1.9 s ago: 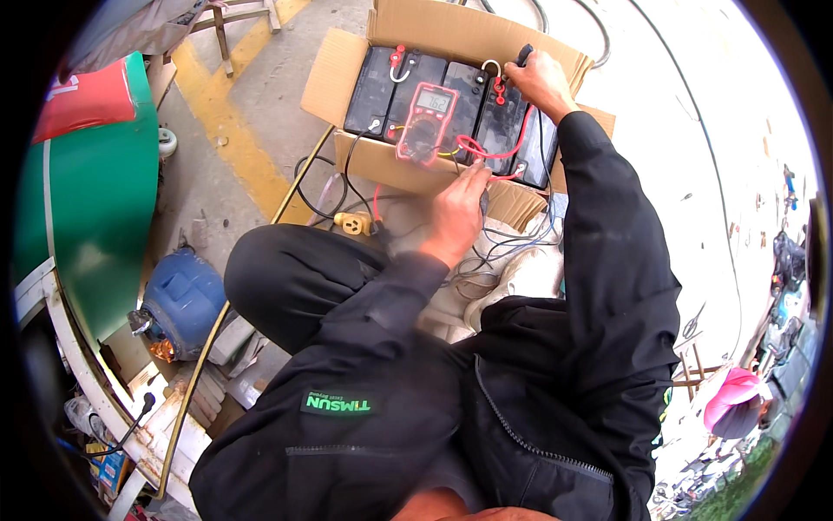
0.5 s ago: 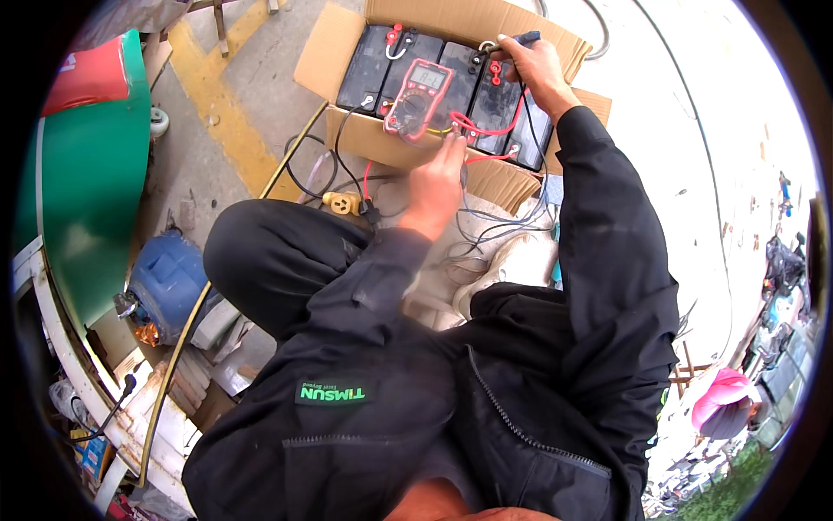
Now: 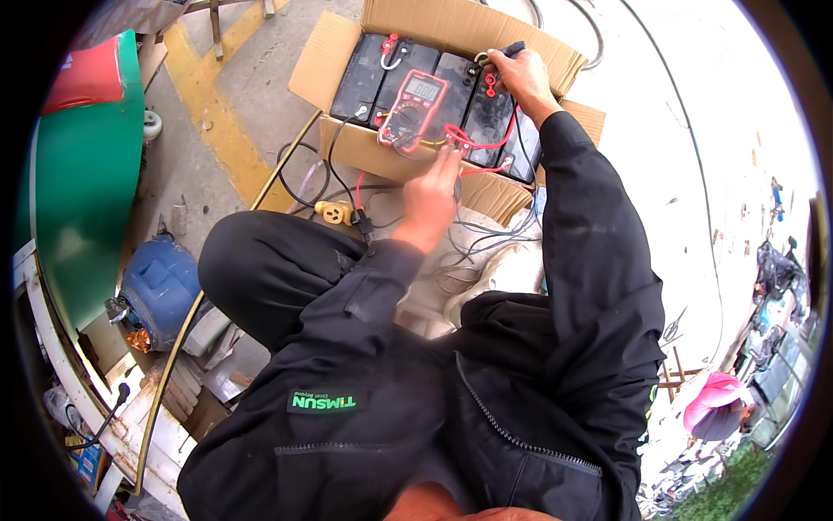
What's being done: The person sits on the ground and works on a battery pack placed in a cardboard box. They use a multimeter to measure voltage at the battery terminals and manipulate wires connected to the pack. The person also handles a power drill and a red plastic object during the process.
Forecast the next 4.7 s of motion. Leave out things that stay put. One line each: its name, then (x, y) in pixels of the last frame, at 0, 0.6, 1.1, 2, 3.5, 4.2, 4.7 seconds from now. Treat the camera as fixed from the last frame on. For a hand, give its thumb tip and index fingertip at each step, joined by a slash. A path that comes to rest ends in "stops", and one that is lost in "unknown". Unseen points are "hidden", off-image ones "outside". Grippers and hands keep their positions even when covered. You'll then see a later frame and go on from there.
red digital multimeter: (413, 111) (413, 111) (413, 111) (413, 111) (434, 103) (458, 124) (457, 117)
multimeter test probe: (510, 51) (499, 44) (496, 43) (497, 41) (454, 116) (495, 130) (383, 188)
multimeter test probe: (457, 182) (457, 182) (457, 181) (458, 182) (401, 130) (396, 138) (350, 140)
left hand: (457, 173)/(455, 153) (450, 185)/(457, 149) (454, 189)/(458, 150) (454, 189)/(459, 149) (419, 118)/(420, 102) (410, 126)/(408, 105) (365, 128)/(366, 118)
right hand: (492, 53)/(490, 66) (484, 52)/(494, 65) (483, 51)/(494, 60) (483, 51)/(495, 63) (425, 118)/(464, 107) (481, 111)/(505, 102) (367, 174)/(373, 160)

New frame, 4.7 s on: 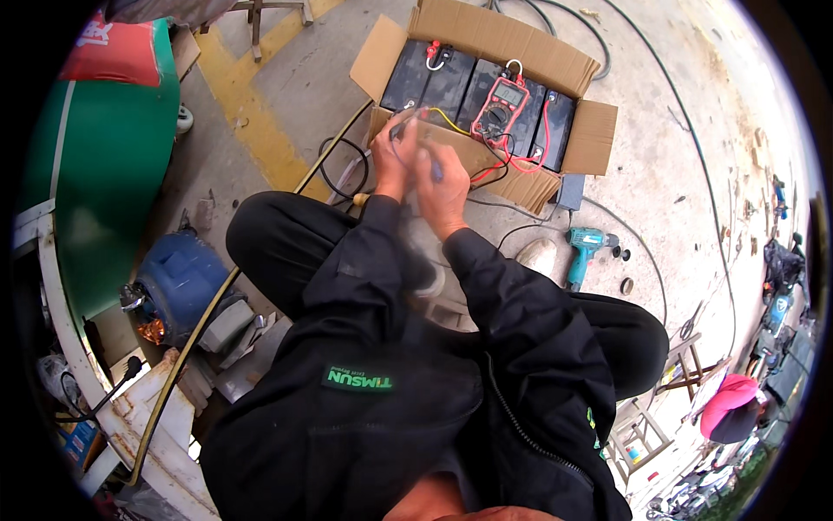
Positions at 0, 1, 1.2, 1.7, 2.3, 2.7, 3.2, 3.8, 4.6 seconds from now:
multimeter test probe: (435, 167) (491, 65) (485, 71) (451, 75) (446, 70) (442, 64) (442, 64) (447, 67) (451, 98)
right hand: (421, 153)/(426, 142) (479, 51)/(477, 53) (468, 55)/(473, 57) (445, 68)/(453, 63) (442, 67)/(448, 64) (440, 66)/(445, 69) (440, 66)/(446, 69) (444, 65)/(450, 70) (444, 91)/(451, 86)

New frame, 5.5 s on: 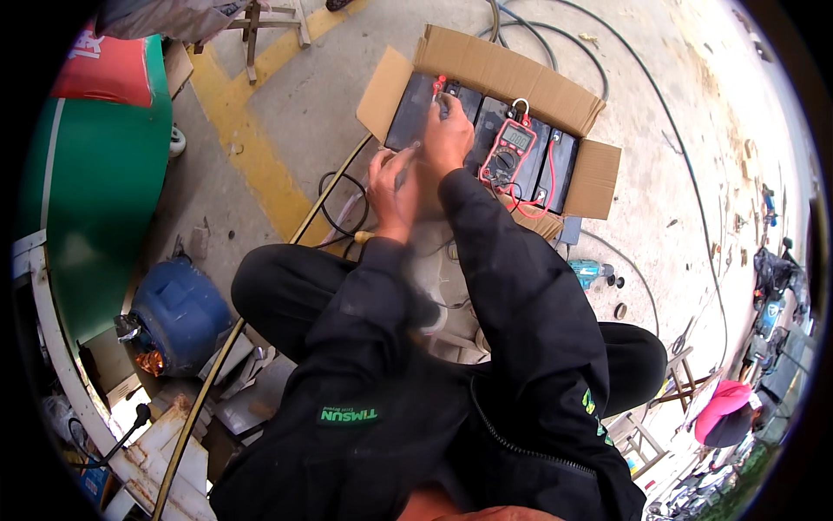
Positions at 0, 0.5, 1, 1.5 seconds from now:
multimeter test probe: (442, 107) (437, 101) (433, 92) (436, 90)

